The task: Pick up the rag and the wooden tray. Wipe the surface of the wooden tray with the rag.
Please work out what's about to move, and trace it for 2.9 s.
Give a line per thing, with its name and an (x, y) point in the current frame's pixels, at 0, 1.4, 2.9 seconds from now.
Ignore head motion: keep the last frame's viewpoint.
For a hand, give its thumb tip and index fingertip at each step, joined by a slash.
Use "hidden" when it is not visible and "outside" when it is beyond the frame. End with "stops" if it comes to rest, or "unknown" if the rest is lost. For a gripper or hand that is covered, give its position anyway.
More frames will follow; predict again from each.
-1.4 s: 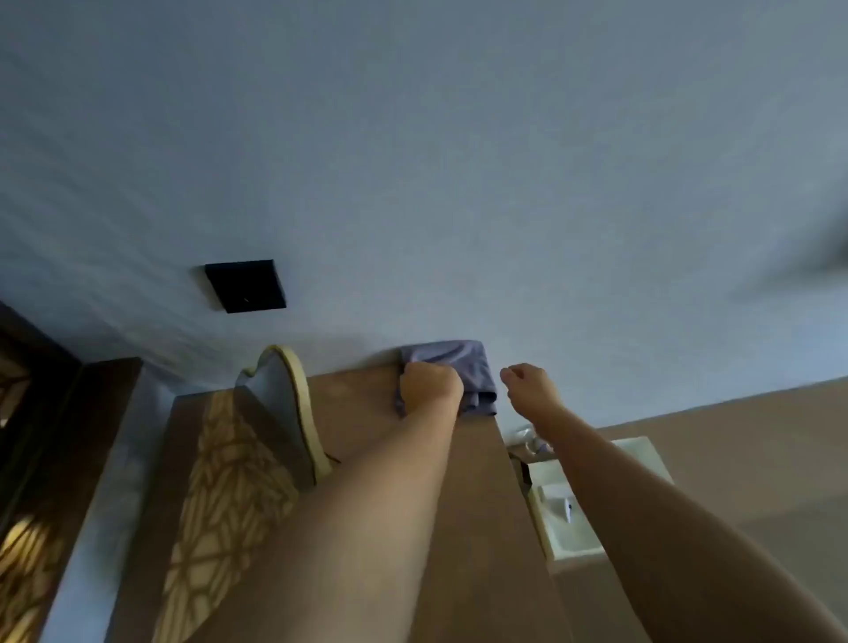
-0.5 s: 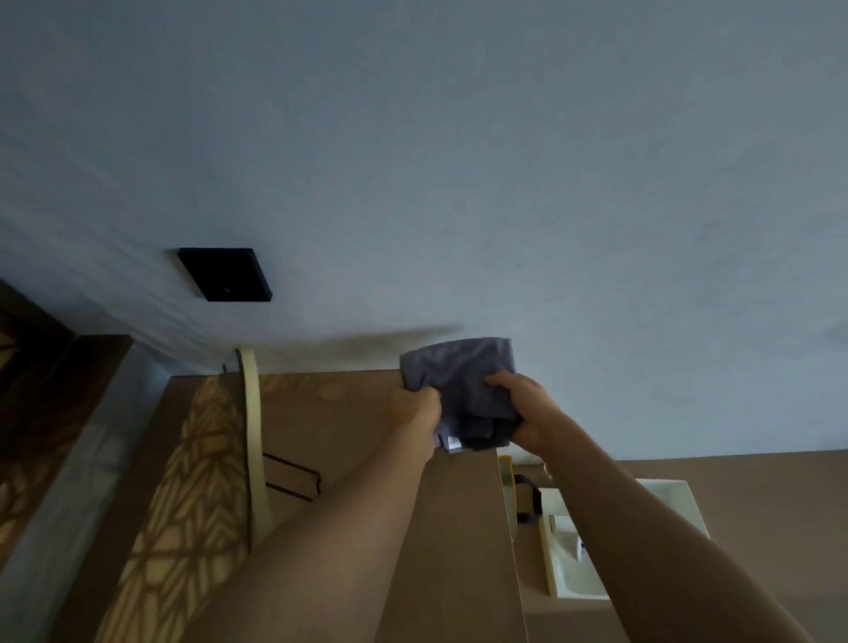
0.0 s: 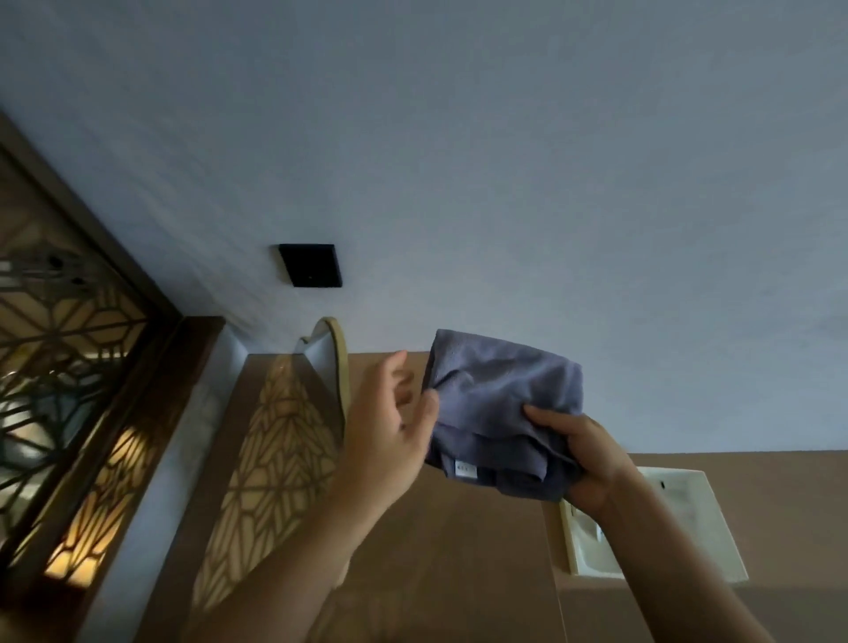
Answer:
purple-gray rag: (501, 414) (162, 560) (167, 556)
cloud-shaped wooden tray with wire stand: (334, 424) (215, 470) (214, 489)
left hand: (431, 390)/(404, 352) (168, 474)/(177, 444) (121, 511)/(141, 487)
right hand: (523, 413)/(507, 416) (121, 565)/(153, 514) (146, 558)/(181, 524)

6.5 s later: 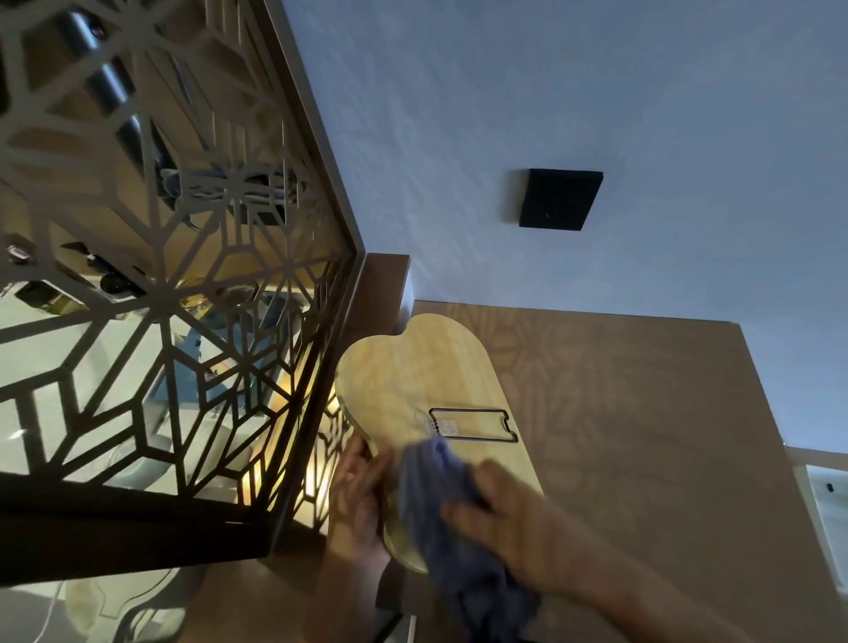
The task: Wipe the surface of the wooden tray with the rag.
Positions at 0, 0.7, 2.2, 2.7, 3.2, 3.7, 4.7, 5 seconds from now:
purple-gray rag: (450, 530) (474, 364) (490, 355) (442, 348) (444, 411) (507, 420) (467, 411) (502, 428)
cloud-shaped wooden tray with wire stand: (435, 431) (459, 443) (462, 435) (462, 434) (461, 434) (458, 434) (453, 445) (453, 441)
left hand: (391, 451)/(393, 426) (419, 462)/(398, 427) (412, 455)/(401, 407) (414, 445)/(395, 407) (417, 447)/(410, 415) (413, 440)/(400, 408) (418, 449)/(407, 410) (424, 443)/(404, 416)
right hand: (440, 517)/(432, 519) (484, 350)/(490, 336) (497, 349)/(501, 338) (452, 342)/(458, 327) (462, 396)/(461, 372) (515, 411)/(520, 397) (482, 410)/(480, 387) (512, 425)/(514, 403)

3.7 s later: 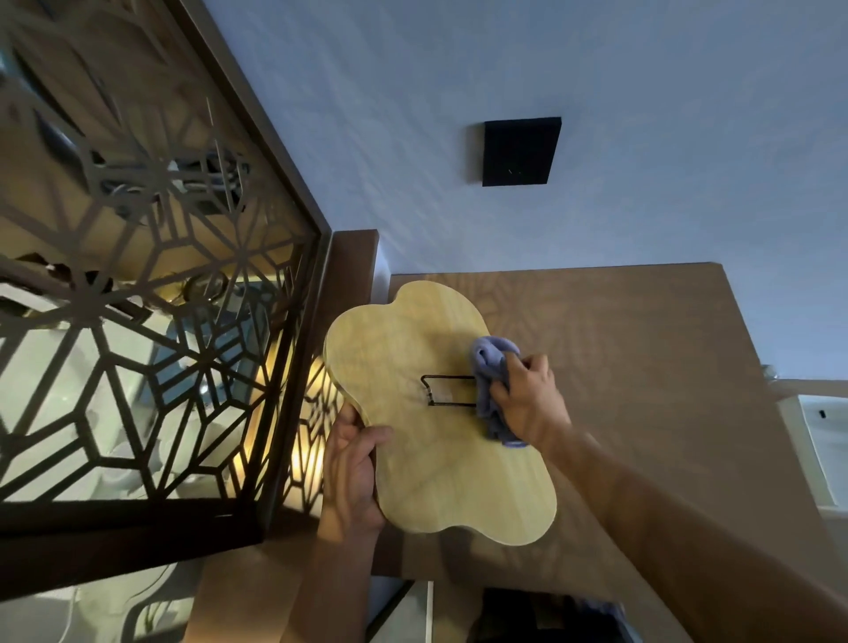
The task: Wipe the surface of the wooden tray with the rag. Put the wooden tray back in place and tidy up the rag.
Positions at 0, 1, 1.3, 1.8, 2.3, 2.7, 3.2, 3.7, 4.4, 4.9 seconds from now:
purple-gray rag: (496, 388) (451, 386) (491, 398) (449, 393) (574, 386) (614, 411) (649, 403) (649, 403) (649, 403) (835, 369)
cloud-shaped wooden tray with wire stand: (435, 412) (432, 419) (433, 415) (431, 416) (446, 406) (460, 402) (481, 392) (536, 376) (575, 336) (551, 371)
left hand: (391, 423)/(376, 392) (396, 432)/(384, 394) (402, 425)/(381, 399) (400, 425)/(393, 388) (410, 409)/(392, 373) (439, 398)/(436, 346) (478, 386)/(486, 330) (565, 348)/(562, 303) (632, 348)/(601, 288) outside/(782, 272)
right hand: (498, 381)/(502, 366) (457, 385)/(454, 362) (495, 395)/(496, 373) (456, 395)/(453, 370) (583, 381)/(587, 372) (640, 369)/(620, 362) (506, 398)/(493, 356) (571, 363)/(571, 352) (611, 368)/(600, 357) outside/(847, 298)

